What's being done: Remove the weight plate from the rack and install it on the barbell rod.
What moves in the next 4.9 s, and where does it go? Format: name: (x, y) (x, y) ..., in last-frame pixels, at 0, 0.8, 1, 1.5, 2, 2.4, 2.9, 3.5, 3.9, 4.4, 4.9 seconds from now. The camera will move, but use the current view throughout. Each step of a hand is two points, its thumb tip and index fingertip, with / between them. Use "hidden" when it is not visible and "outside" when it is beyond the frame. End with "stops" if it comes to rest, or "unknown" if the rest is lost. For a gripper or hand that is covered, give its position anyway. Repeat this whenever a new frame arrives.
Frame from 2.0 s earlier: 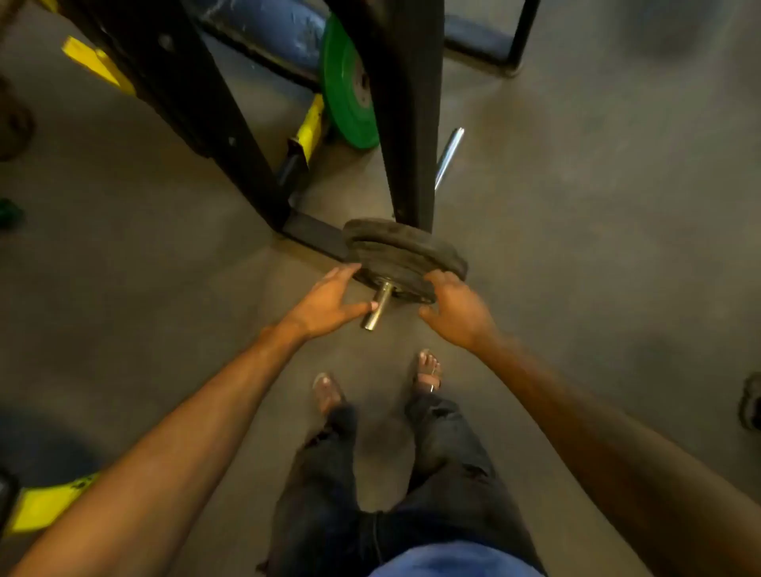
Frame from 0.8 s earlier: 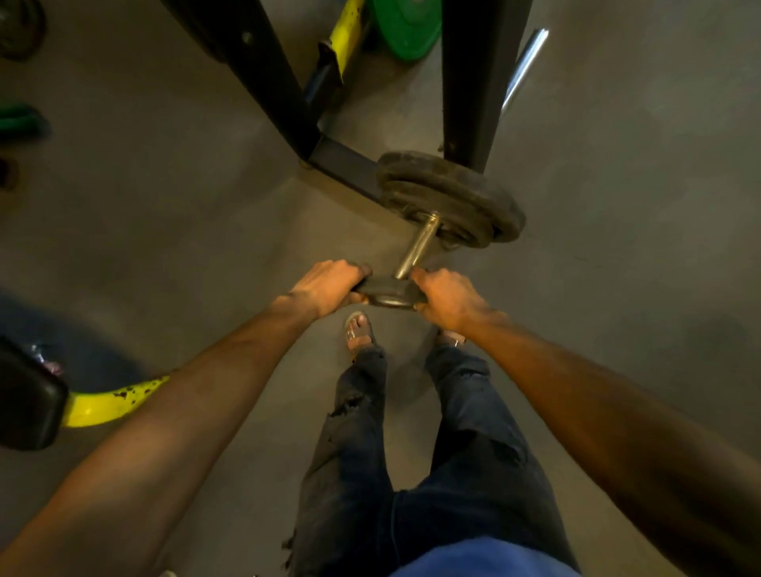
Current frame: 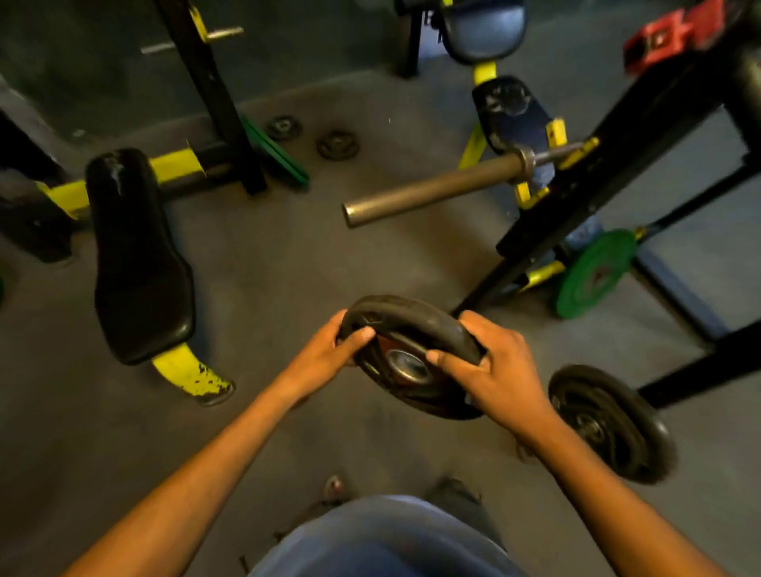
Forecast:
black weight plate with red center: (411, 358) (352, 231) (365, 234) (402, 231) (433, 219) (520, 185) (516, 179) (528, 172) stops
black weight plate: (597, 427) (597, 427) (597, 427) (597, 427) (597, 427) (597, 427) (597, 427) (597, 427) (597, 427) (588, 426) (543, 449)
left hand: (372, 332)/(374, 315) (326, 189)/(330, 186) (339, 189)/(349, 185) (353, 170)/(363, 201) (396, 150)/(401, 185) (490, 109)/(487, 158) (478, 144)/(482, 140) (577, 328)/(580, 322) (579, 418)/(587, 396) (581, 421)/(608, 405) (544, 424)/(554, 422)
right hand: (432, 354)/(453, 350) (348, 197)/(366, 207) (352, 200)/(368, 204) (389, 209)/(412, 226) (419, 195)/(410, 221) (514, 153)/(508, 183) (502, 188)/(502, 200) (604, 376)/(611, 386) (619, 437)/(641, 437) (611, 452)/(627, 438) (575, 464)/(578, 452)

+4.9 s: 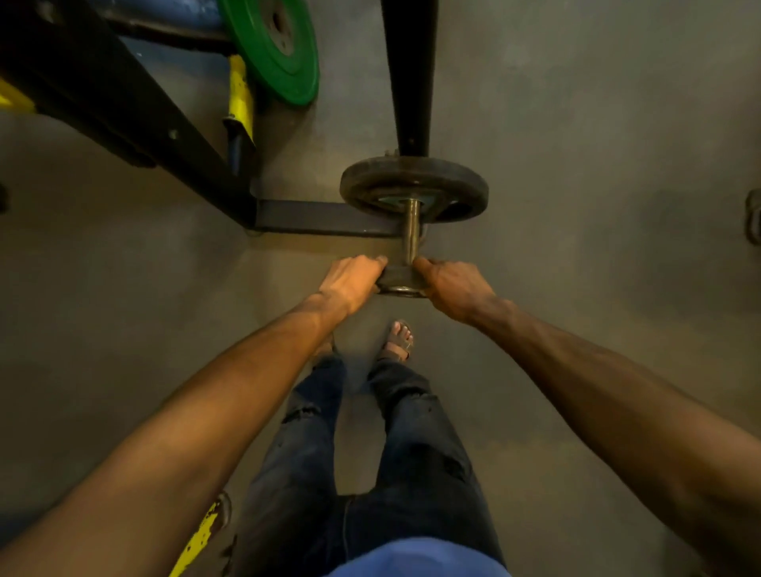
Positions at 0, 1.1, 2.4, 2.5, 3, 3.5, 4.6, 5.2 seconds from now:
black weight plate: (402, 280) outside outside outside outside outside outside hidden
left hand: (375, 284)/(379, 268) outside outside outside outside outside (567, 288)/(553, 263) outside
right hand: (425, 283)/(417, 268) outside outside outside outside outside (620, 303)/(626, 297) outside

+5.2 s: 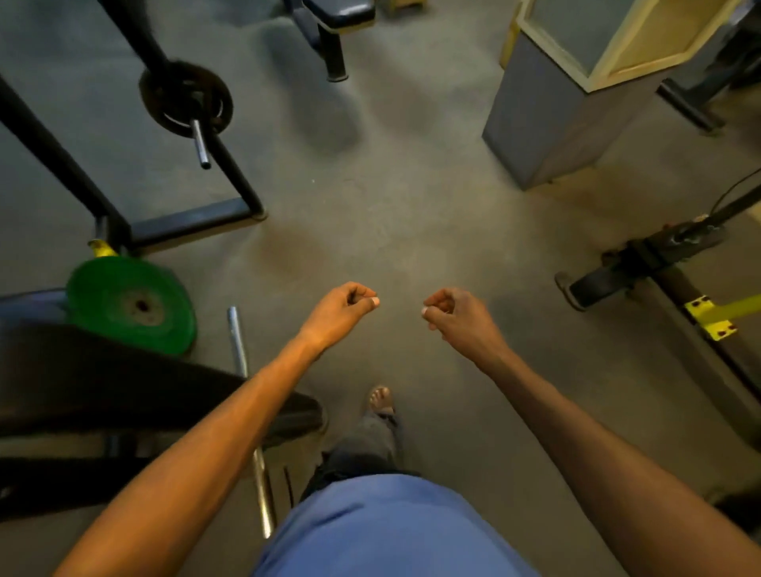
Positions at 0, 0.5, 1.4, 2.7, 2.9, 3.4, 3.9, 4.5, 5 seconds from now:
black weight plate: hidden hidden outside (154, 36) (162, 43) (168, 53) (157, 25) outside outside
left hand: (378, 303)/(376, 302) (388, 159)/(384, 163) outside/(233, 6) (179, 43)/(182, 65) (178, 46)/(182, 62) (183, 55)/(184, 64) (175, 33)/(175, 40) outside outside
right hand: (423, 312)/(425, 311) (419, 140)/(421, 142) outside (152, 16)/(140, 37) (154, 39)/(145, 55) (155, 59)/(157, 67) (148, 34)/(149, 41) outside outside

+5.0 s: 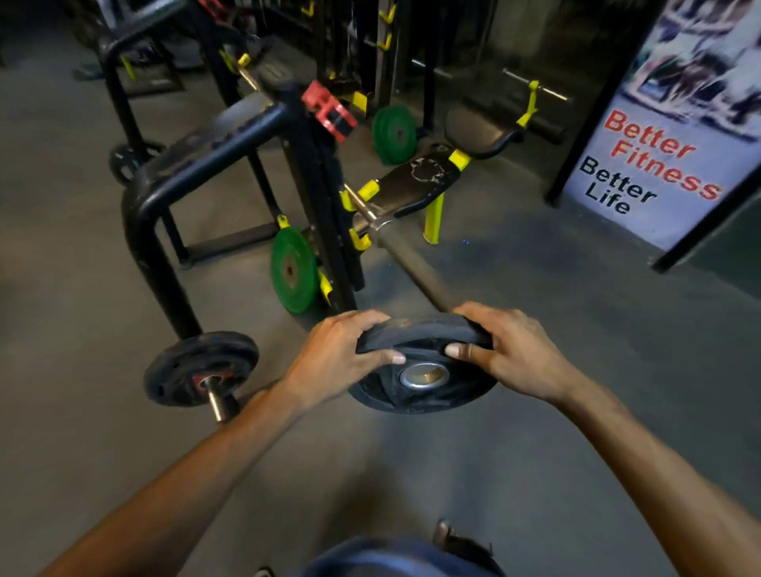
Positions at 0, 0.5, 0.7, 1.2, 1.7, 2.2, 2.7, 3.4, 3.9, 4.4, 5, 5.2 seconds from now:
black weight plate: (422, 364) (501, 357) (503, 356) (448, 297) (432, 282) (388, 229) stops
black weight plate with red center: (206, 377) (206, 377) (206, 377) (206, 377) (206, 377) (206, 377) (206, 377) (201, 374) (211, 397) (241, 437) (402, 403) (471, 396)
left hand: (407, 353)/(393, 329) (492, 361)/(469, 338) (497, 359)/(472, 338) (440, 294)/(412, 279) (420, 274)/(423, 296) (370, 214)/(371, 251) (295, 303)/(293, 323) (176, 382)/(160, 372) (186, 404)/(177, 390) (208, 438)/(210, 430) (382, 410)/(378, 378) (455, 396)/(448, 364)
right hand: (449, 349)/(450, 325) (526, 338)/(519, 322) (528, 336)/(519, 318) (466, 278)/(467, 246) (458, 253)/(448, 280) (407, 202)/(402, 226) (318, 278)/(316, 262) (209, 368)/(209, 345) (221, 375)/(211, 362) (245, 414)/(241, 405) (443, 380)/(443, 368) (516, 372)/(519, 360)

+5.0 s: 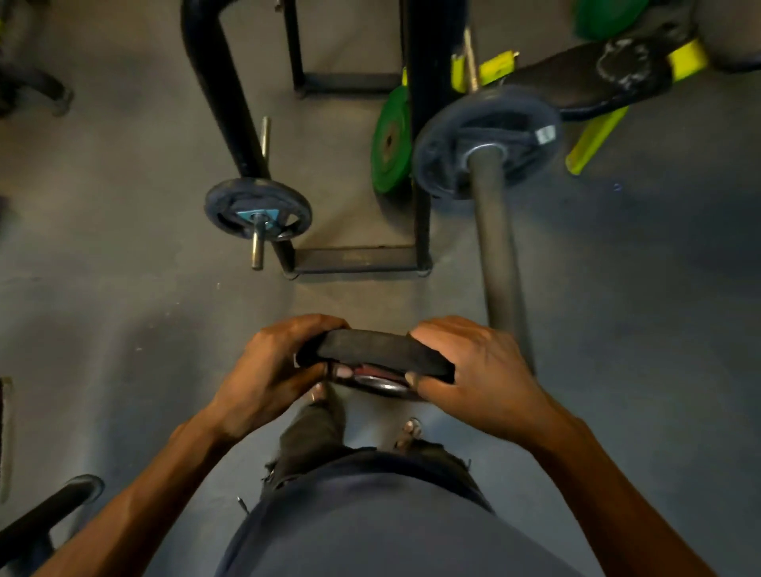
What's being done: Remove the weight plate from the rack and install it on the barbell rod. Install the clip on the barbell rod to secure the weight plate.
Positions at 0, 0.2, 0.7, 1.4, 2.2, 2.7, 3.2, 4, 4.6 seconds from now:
black weight plate with red center: (376, 363) (448, 403) (525, 380) (507, 378) (499, 299) (490, 189) (484, 159) (484, 166) (484, 166)
left hand: (336, 366)/(346, 333) (412, 404)/(425, 366) (510, 401)/(504, 360) (502, 403)/(495, 369) (470, 324)/(440, 321) (484, 169)/(473, 188) (445, 152)/(446, 164) outside outside
right hand: (413, 377)/(423, 363) (502, 425)/(516, 415) (588, 398)/(586, 372) (566, 398)/(570, 370) (564, 328)/(563, 315) (542, 178)/(542, 201) (542, 135)/(556, 136) outside outside

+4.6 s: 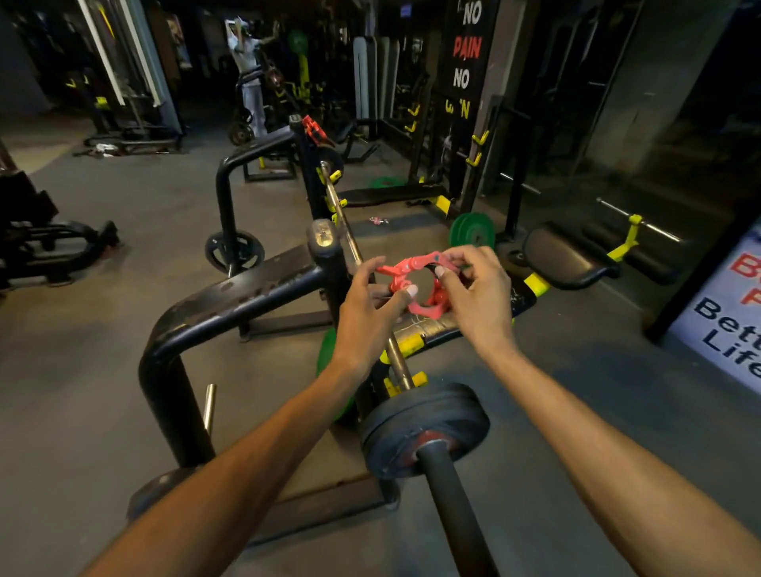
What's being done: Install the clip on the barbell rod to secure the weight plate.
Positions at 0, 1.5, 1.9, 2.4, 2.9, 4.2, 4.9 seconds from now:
red barbell clip: (421, 284) outside outside (477, 558) (440, 457) (452, 464) (400, 483)
left hand: (413, 287)/(385, 259) outside outside (450, 560)/(456, 574) (420, 459)/(413, 466) (421, 463)/(421, 466) outside
right hand: (442, 270)/(441, 262) outside outside (494, 544)/(493, 550) (459, 444)/(466, 476) (481, 456)/(481, 461) outside

